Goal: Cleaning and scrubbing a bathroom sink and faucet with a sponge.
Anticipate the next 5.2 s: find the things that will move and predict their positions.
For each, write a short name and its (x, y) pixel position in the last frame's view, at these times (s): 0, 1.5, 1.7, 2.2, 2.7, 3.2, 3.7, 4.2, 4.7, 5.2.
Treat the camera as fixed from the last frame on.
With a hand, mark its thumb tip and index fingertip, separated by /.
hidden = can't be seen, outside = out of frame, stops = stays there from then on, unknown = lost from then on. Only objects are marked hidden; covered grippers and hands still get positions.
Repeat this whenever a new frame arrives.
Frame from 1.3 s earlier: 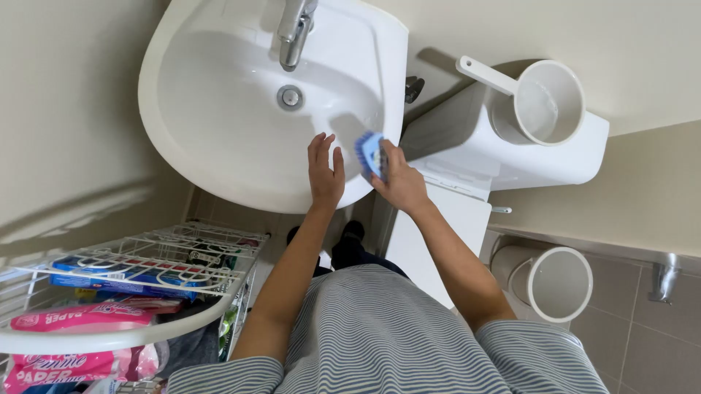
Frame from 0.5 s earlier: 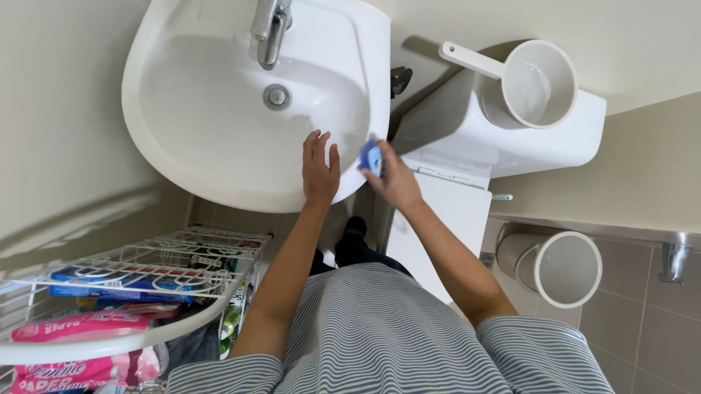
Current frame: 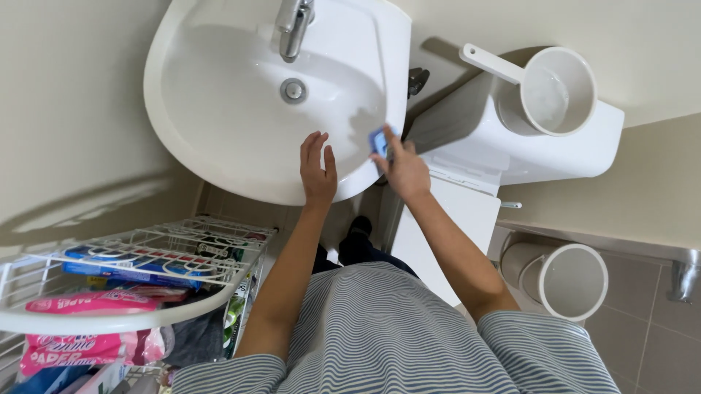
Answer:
blue long-handled scrub brush: (380, 143) (276, 186) (270, 182) (230, 168) (208, 159) (207, 165) (213, 156) (184, 90) (186, 82) (230, 110)
left hand: (328, 147)/(326, 136) (226, 194)/(225, 182) (226, 191)/(224, 179) (214, 199)/(211, 188) (219, 199)/(214, 189) (218, 201)/(212, 192) (226, 186)/(213, 178) (225, 168)/(207, 161) (233, 160)/(220, 150) (232, 158)/(220, 147)
right hand: (370, 158)/(386, 125) (280, 207)/(265, 176) (272, 204)/(259, 172) (242, 187)/(212, 164) (221, 178)/(190, 154) (222, 178)/(185, 161) (233, 171)/(194, 155) (192, 106)/(160, 73) (192, 96)/(166, 57) (219, 110)/(219, 79)

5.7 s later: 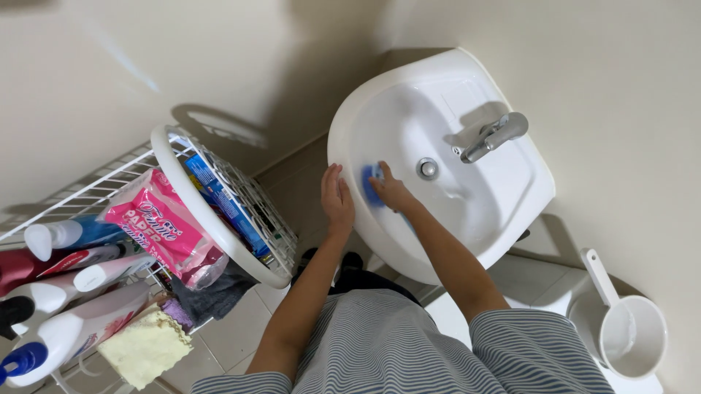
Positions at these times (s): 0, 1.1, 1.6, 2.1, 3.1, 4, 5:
blue long-handled scrub brush: (373, 184) (364, 152) (387, 142) (382, 172) (382, 141) (383, 124) (374, 143)
left hand: (340, 180)/(339, 166) (349, 170)/(350, 157) (350, 173)/(351, 160) stops
right hand: (369, 178)/(382, 160) (360, 150)/(373, 130) (384, 137)/(403, 122) (379, 169)/(397, 154) (379, 140)/(397, 122) (383, 112)/(401, 108) (369, 149)/(386, 128)

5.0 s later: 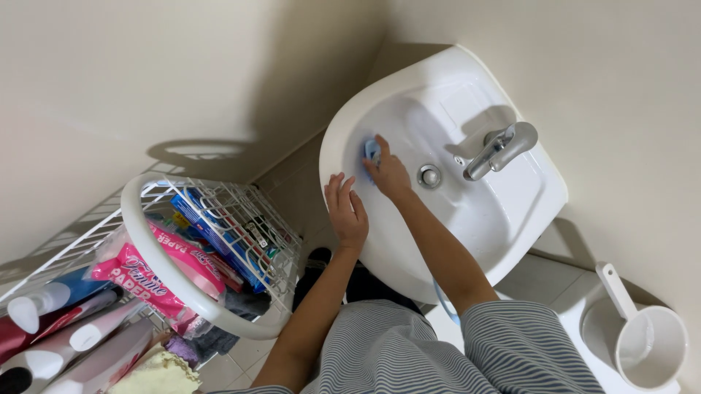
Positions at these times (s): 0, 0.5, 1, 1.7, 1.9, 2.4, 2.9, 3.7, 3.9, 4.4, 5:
blue long-handled scrub brush: (371, 153) (373, 160) (385, 192) (377, 212) (420, 210) (408, 191) (408, 208) (413, 209) (418, 204) (407, 201) (385, 194)
left hand: (352, 193)/(352, 179) (356, 193)/(353, 179) (353, 191)/(350, 177) (352, 193)/(349, 179) (349, 193)/(347, 179) (347, 195)/(344, 181) (347, 195)/(346, 183) (377, 224)/(379, 210) stops
right hand: (366, 161)/(383, 136) (366, 171)/(381, 143) (381, 200)/(395, 174) (373, 224)/(383, 195) (412, 222)/(423, 196) (397, 200)/(414, 177) (400, 214)/(418, 195) (405, 217)/(419, 194) (408, 211)/(427, 192) (395, 210)/(414, 187) (377, 202)/(391, 183)

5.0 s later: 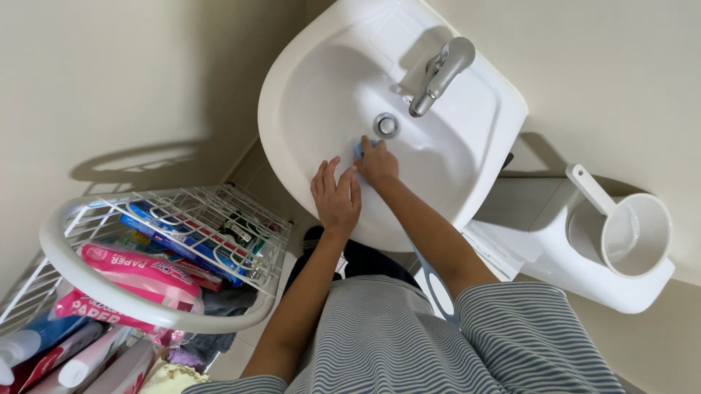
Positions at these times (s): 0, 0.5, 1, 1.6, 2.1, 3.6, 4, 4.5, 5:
blue long-handled scrub brush: (364, 151) (376, 140) (377, 139) (391, 147) (384, 174) (407, 162) (387, 185) (377, 192) (387, 181)
right hand: (357, 160)/(368, 137) (371, 152)/(379, 127) (371, 150)/(380, 124) (379, 159)/(387, 135) (381, 188)/(381, 161) (397, 178)/(407, 150) (383, 200)/(382, 172) (374, 197)/(376, 175) (382, 192)/(386, 166)

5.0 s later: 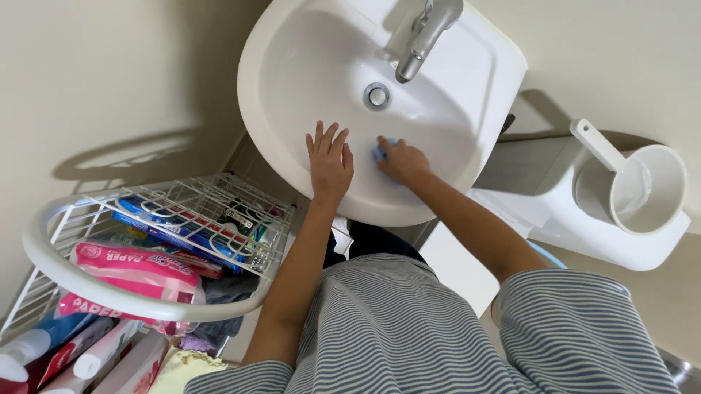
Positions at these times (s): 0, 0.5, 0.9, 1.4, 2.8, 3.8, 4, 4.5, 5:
blue long-handled scrub brush: (383, 151) (382, 148) (345, 171) (330, 169) (366, 129) (418, 96) (414, 96) (392, 81) (402, 87)
left hand: (345, 146)/(346, 132) (342, 145)/(344, 130) (309, 137)/(309, 120) (303, 135)/(302, 120) (320, 141)/(319, 129) (352, 155)/(353, 145) stops
right hand: (379, 163)/(381, 136) (377, 162)/(379, 135) (342, 175)/(340, 147) (320, 171)/(318, 146) (360, 144)/(363, 115) (411, 112)/(399, 90) (404, 108)/(392, 87) (384, 100)/(372, 77) (396, 102)/(381, 79)

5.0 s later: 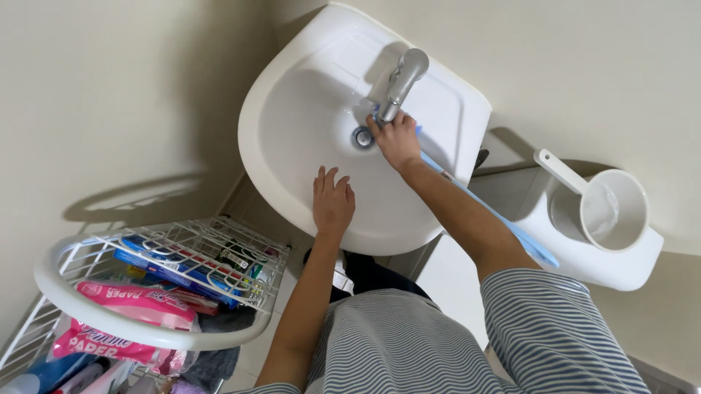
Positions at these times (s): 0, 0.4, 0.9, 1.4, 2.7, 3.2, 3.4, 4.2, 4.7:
blue long-handled scrub brush: (392, 121) (423, 142) (453, 160) (422, 209) (458, 212) (460, 216) (440, 230) (567, 183) (561, 182)
left hand: (347, 187)/(347, 179) (359, 190)/(359, 182) (385, 205)/(387, 198) (388, 214)/(392, 206) (395, 223)/(399, 214) (393, 218)/(397, 209) (418, 218)/(423, 209) (484, 225)/(488, 219) (474, 219)/(477, 212)
right hand: (388, 135)/(372, 116) (424, 157)/(412, 138) (440, 176)/(453, 147) (415, 223)/(419, 194) (456, 209)/(481, 194) (455, 213)/(481, 196) (433, 237)/(456, 212) (552, 187)/(594, 171) (545, 187)/(572, 169)

